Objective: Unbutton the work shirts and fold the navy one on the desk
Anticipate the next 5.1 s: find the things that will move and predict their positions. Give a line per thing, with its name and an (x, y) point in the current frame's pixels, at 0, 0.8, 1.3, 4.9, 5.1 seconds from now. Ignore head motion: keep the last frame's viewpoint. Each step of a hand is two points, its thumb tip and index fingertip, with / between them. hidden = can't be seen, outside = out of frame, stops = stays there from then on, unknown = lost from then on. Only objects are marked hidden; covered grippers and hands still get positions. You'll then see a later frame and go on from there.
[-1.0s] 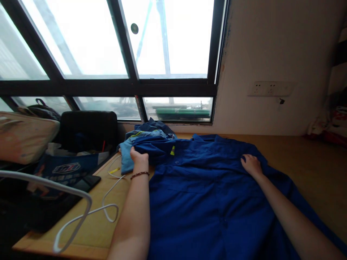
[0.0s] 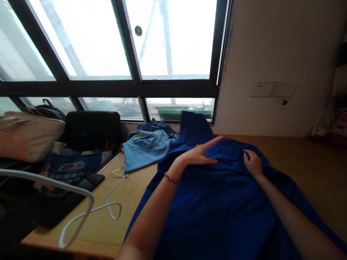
navy blue work shirt: (217, 194) (219, 193) (220, 194) (233, 210) (227, 191)
left hand: (210, 161)/(215, 142) (188, 155)/(186, 148) (191, 160)/(187, 149) (154, 254)/(177, 230) (157, 212)/(176, 198)
right hand: (245, 153)/(243, 151) (266, 151)/(273, 149) (259, 156)/(259, 150) (330, 246)/(300, 225) (323, 232)/(289, 210)

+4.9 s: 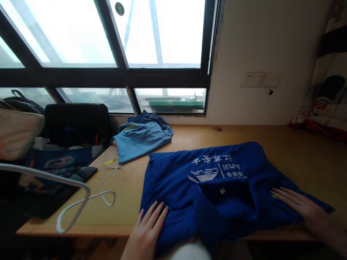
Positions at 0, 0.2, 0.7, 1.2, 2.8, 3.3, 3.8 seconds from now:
navy blue work shirt: (220, 188) (216, 174) (212, 172) (213, 172) (224, 169) (240, 170) (254, 175)
left hand: (150, 229)/(170, 207) (152, 195)/(169, 182) (174, 200)/(178, 181) (175, 202)/(178, 184) (240, 209)/(248, 191) (241, 209)/(235, 191) (245, 222)/(245, 193)
right hand: (294, 207)/(273, 195) (290, 198)/(266, 185) (267, 178)/(260, 162) (240, 150)/(241, 143) unknown

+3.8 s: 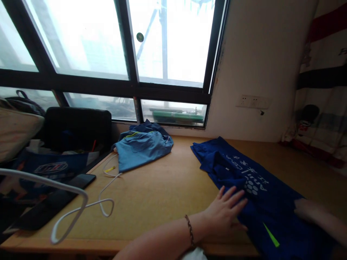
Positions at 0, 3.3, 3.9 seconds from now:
navy blue work shirt: (252, 188) (272, 172) (272, 172)
light blue work shirt with yellow stripe: (143, 146) (144, 147) (179, 174)
left hand: (247, 232)/(246, 204) (156, 156)/(157, 154) (209, 197)/(207, 194)
right hand: (283, 200)/(288, 203) (223, 166)/(221, 164) (219, 167)/(217, 166)

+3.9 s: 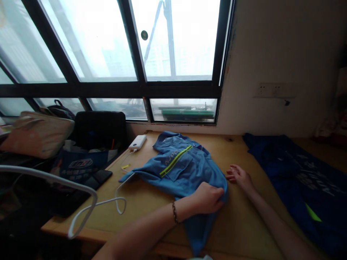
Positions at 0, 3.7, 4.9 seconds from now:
light blue work shirt with yellow stripe: (187, 173) (197, 184) (201, 205)
left hand: (220, 201)/(218, 198) (198, 162)/(202, 162) (200, 175)/(203, 174)
right hand: (231, 167)/(230, 166) (262, 182)/(256, 176) (214, 216)/(210, 209)

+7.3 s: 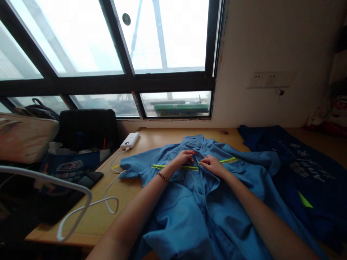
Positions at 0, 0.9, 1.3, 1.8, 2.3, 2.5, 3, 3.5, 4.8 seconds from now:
left hand: (193, 158)/(198, 155) (199, 169)/(198, 166) (197, 158)/(195, 158) (197, 160)/(194, 159) (199, 157)/(194, 159) (196, 157)/(192, 158) (196, 157)/(191, 154) (197, 159)/(193, 153) (196, 151)/(194, 146)
right hand: (200, 164)/(200, 165) (210, 159)/(203, 156) (207, 162)/(200, 159) (200, 160)/(197, 158) (200, 162)/(196, 159) (200, 163)/(195, 159) (202, 163)/(195, 157) (202, 163)/(196, 155) (192, 169)/(195, 169)

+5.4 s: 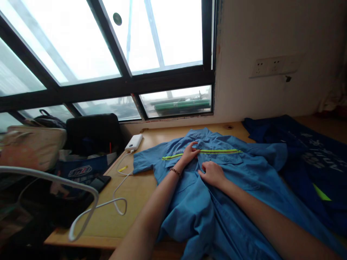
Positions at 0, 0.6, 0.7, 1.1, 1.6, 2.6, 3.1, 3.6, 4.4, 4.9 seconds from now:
left hand: (201, 151)/(200, 144) (202, 165)/(202, 152) (204, 172)/(207, 161) (202, 173)/(205, 173) (202, 169)/(198, 164) (200, 164)/(199, 166) (199, 167)/(196, 167) stops
right hand: (200, 170)/(204, 172) (211, 156)/(206, 159) (212, 156)/(207, 157) (206, 162)/(207, 167) (203, 167)/(199, 168) (202, 165)/(201, 167) (200, 168)/(203, 169) (199, 164)/(204, 171) (200, 169)/(201, 171) (201, 165)/(204, 171)

